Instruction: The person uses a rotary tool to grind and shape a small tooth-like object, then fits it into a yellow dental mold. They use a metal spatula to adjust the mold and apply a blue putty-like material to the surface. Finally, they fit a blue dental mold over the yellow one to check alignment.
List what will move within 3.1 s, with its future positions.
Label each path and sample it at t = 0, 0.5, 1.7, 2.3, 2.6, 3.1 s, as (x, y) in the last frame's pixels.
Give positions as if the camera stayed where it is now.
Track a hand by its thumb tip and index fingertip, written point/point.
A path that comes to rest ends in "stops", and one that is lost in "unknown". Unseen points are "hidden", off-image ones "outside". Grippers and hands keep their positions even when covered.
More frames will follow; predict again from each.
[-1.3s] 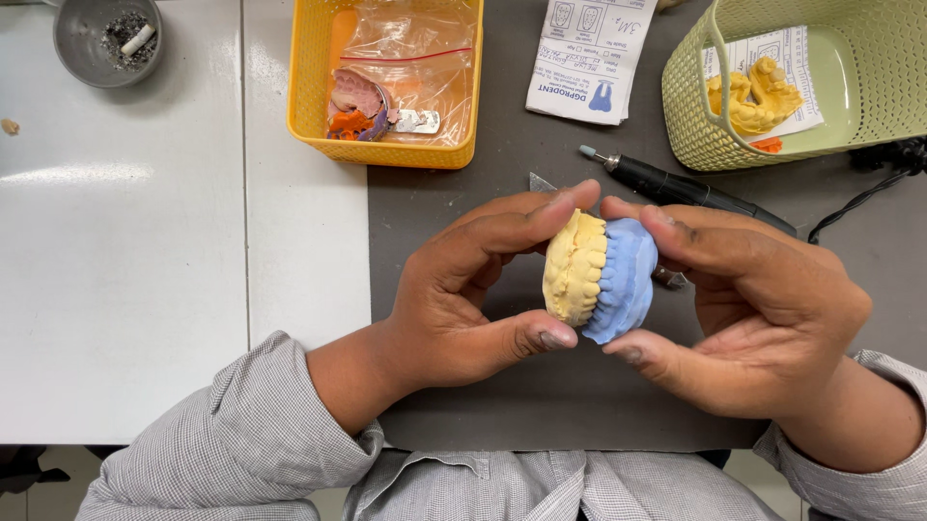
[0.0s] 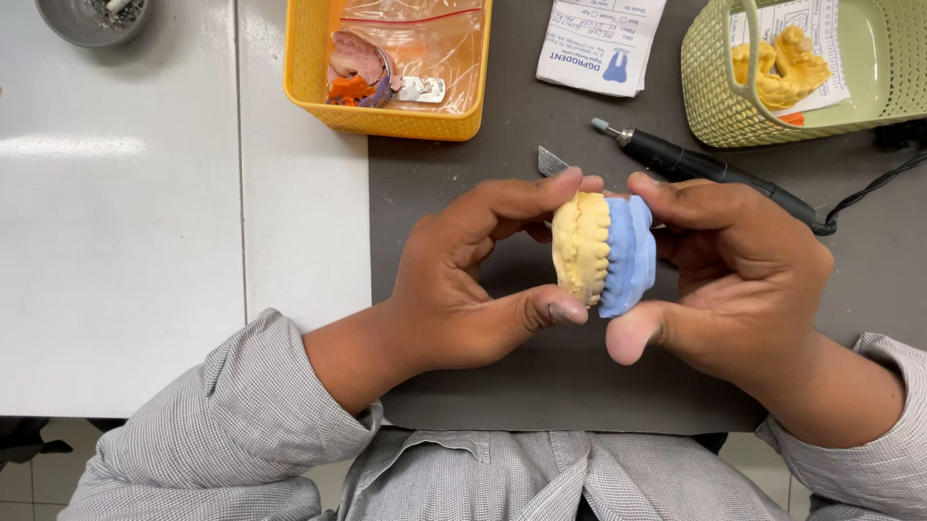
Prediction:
yellow and blue dental mold pair: (604, 253) (603, 248) (575, 277) (558, 310) (580, 294) (604, 271)
left hand: (576, 326)/(568, 198) (585, 312)/(571, 175) (598, 294)/(576, 217) (587, 392)/(590, 280) (591, 360)/(605, 248) (600, 320)/(597, 220)
right hand: (638, 345)/(651, 193) (629, 333)/(643, 204) (561, 344)/(603, 263) (585, 329)/(634, 248) (607, 309)/(644, 235) (630, 307)/(637, 216)

